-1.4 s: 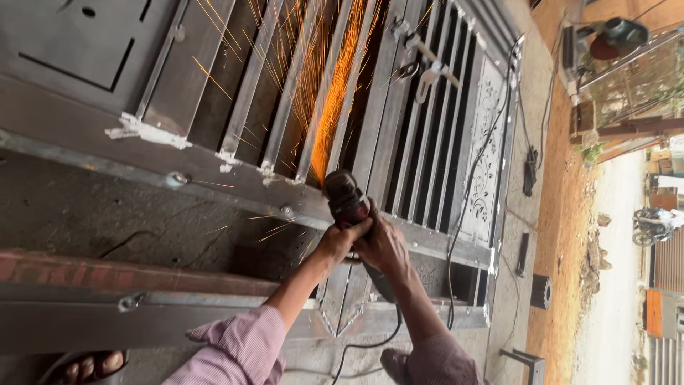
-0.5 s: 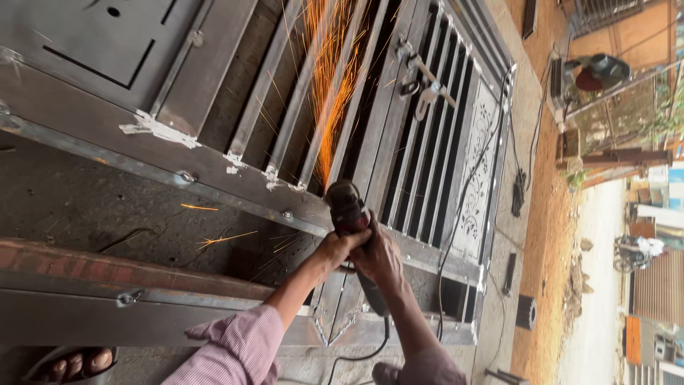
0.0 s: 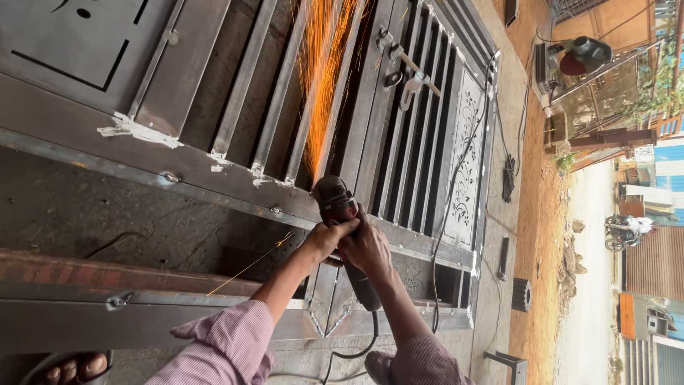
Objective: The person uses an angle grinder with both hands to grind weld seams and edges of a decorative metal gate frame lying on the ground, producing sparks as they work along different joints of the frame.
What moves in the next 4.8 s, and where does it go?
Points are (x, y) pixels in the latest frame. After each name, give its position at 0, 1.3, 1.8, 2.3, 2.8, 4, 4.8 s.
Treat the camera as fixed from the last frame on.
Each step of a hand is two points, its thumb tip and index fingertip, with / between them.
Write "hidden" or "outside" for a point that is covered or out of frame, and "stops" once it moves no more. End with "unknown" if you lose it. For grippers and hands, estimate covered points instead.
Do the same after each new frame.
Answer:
black and red angle grinder: (341, 212) (361, 231) (354, 221) (349, 235) (349, 253) (346, 263) (342, 255)
left hand: (360, 218)/(356, 233) (382, 242)/(373, 248) (375, 233)/(367, 234) (371, 247)/(365, 253) (370, 261)/(365, 271) (370, 273)/(351, 277) (367, 258)/(365, 258)
right hand: (343, 233)/(358, 200) (363, 257)/(380, 220) (353, 243)/(374, 207) (346, 261)/(367, 225) (350, 277)/(367, 239) (344, 280)/(363, 258) (342, 270)/(360, 245)

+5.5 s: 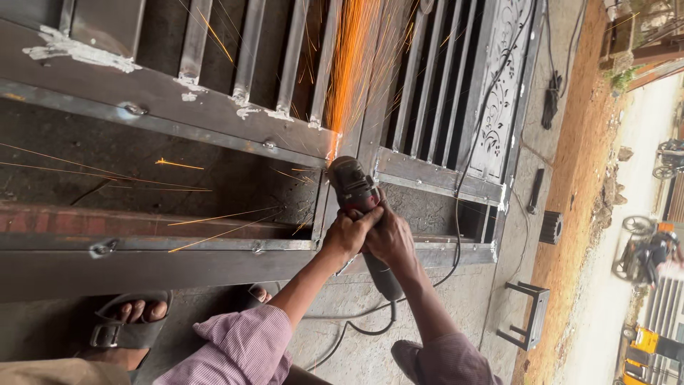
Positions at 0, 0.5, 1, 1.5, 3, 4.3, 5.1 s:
right hand: (356, 216)/(383, 184) (354, 215)/(381, 184) (357, 219)/(375, 197) (352, 219)/(378, 192) (350, 218)/(373, 189) (355, 216)/(381, 188) (353, 218)/(372, 187)

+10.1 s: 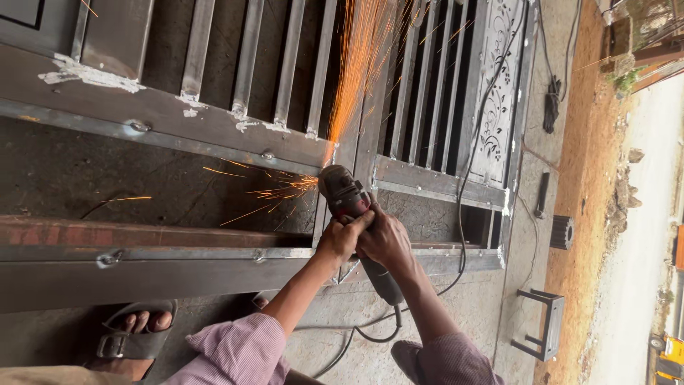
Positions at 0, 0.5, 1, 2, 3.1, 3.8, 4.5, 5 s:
black and red angle grinder: (349, 203) (356, 203) (359, 205) (352, 198) (361, 201) (362, 201) (390, 218) (364, 196)
left hand: (374, 210)/(377, 213) (380, 211)/(381, 219) (385, 213)/(383, 230) (376, 203)/(380, 203) (380, 208)/(382, 216) (390, 203)/(390, 203) (415, 227)/(410, 221) (388, 199)/(387, 194)
right hand: (356, 224)/(372, 191) (358, 221)/(378, 190) (363, 227)/(381, 193) (356, 224)/(375, 184) (362, 227)/(386, 191) (364, 223)/(385, 186) (390, 237)/(408, 219) (369, 228)/(382, 187)

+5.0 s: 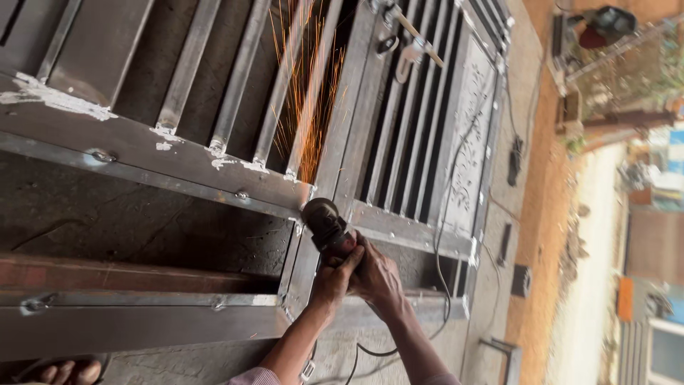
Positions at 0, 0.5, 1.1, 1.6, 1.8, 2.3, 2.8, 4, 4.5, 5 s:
black and red angle grinder: (337, 241) (336, 220) (321, 195) (324, 163) (313, 156) (333, 148) (319, 165) (301, 134) (329, 168) (323, 178)
left hand: (361, 245)/(359, 240) (359, 226)/(349, 211) (338, 190)/(329, 183) (350, 164)/(337, 159) (337, 154)/(326, 148) (360, 148)/(347, 144) (347, 166)/(328, 159) (328, 133)/(319, 122) (356, 170)/(345, 164) (348, 177)/(337, 167)
right hand: (339, 274)/(355, 232) (350, 247)/(348, 196) (336, 211)/(327, 172) (340, 180)/(335, 147) (321, 175)/(315, 139) (354, 170)/(344, 137) (340, 182)/(331, 147) (315, 147)/(306, 114) (352, 188)/(340, 154) (344, 191)/(332, 164)

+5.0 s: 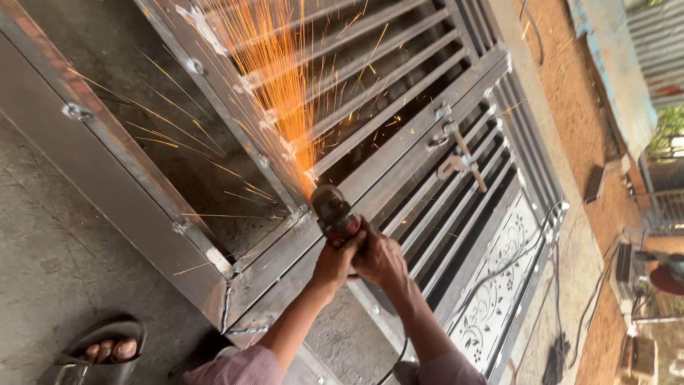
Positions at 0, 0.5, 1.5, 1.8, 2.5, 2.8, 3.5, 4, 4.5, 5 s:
black and red angle grinder: (341, 225) (347, 227) (343, 225) (352, 216) (347, 234) (345, 228) (351, 226) (343, 228) (354, 225) (344, 225)
left hand: (364, 232)/(358, 228) (369, 236)/(361, 233) (364, 234)/(363, 236) (371, 225)/(370, 229) (368, 242)/(362, 242) (366, 237)/(364, 238) (370, 235)/(366, 236) (365, 234)/(362, 233) (372, 234)/(370, 239) (364, 232)/(361, 234)

